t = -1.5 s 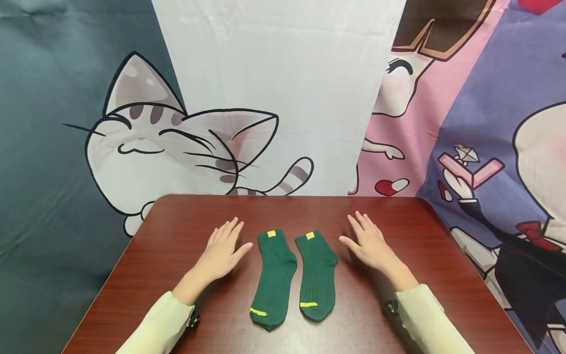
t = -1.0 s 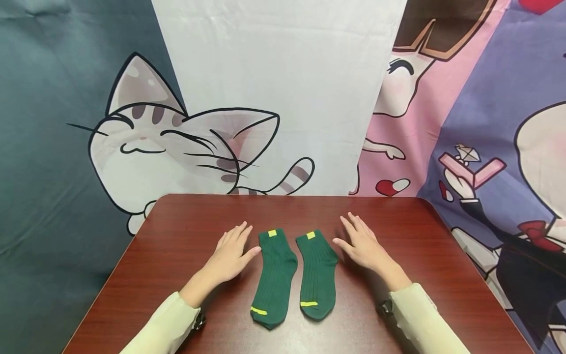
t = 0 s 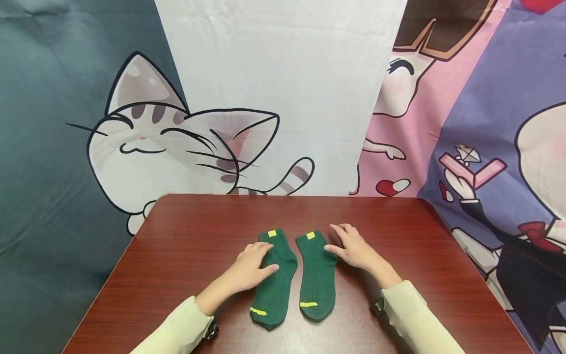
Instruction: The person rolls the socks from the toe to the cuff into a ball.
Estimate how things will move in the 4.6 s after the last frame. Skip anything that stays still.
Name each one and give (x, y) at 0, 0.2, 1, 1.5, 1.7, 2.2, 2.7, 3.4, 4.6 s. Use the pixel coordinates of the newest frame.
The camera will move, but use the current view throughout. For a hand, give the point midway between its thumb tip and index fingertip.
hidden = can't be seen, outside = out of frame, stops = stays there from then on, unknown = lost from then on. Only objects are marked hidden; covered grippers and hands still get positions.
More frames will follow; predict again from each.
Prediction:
left hand: (274, 257) (278, 259) (295, 274) (299, 281) (300, 285) (303, 293) (307, 300) (308, 288) (300, 288)
right hand: (328, 238) (327, 239) (322, 243) (321, 244) (320, 245) (320, 246) (320, 247) (326, 242) (327, 232)

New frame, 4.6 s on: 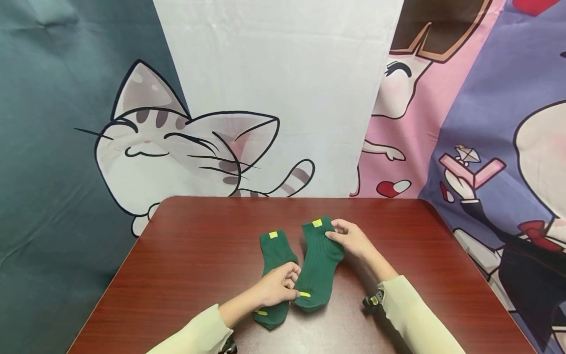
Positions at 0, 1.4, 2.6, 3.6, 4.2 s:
green sock with yellow tag: (319, 265) (304, 265) (289, 267) (281, 270) (279, 273)
left hand: (300, 288) (284, 289) (268, 290) (261, 294) (261, 297)
right hand: (327, 233) (310, 234) (297, 236) (287, 238) (284, 241)

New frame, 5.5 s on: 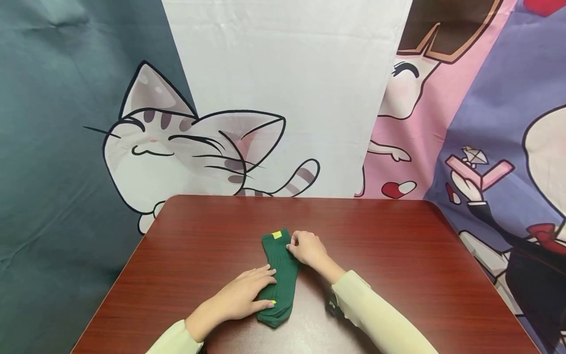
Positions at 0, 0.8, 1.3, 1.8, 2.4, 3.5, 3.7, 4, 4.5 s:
left hand: (273, 296) (271, 303) (268, 326) (269, 329) (271, 326) (268, 316) (269, 317) stops
right hand: (289, 249) (289, 293) (283, 320) (282, 329) (281, 325) (286, 318) (287, 318) (282, 317) (283, 323)

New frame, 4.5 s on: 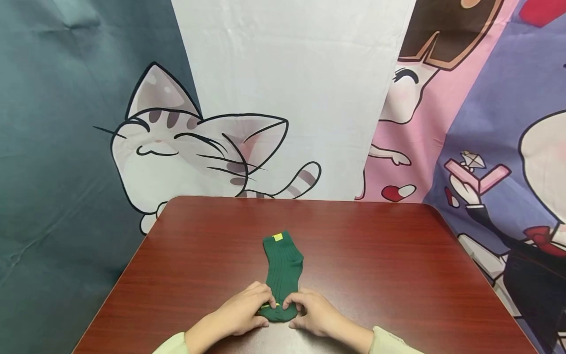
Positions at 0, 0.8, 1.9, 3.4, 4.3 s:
green sock with yellow tag: (279, 315) (279, 306) (282, 306) (281, 297) (280, 297)
left hand: (271, 321) (270, 309) (273, 307) (273, 299) (273, 297)
right hand: (285, 323) (286, 311) (286, 310) (289, 303) (288, 298)

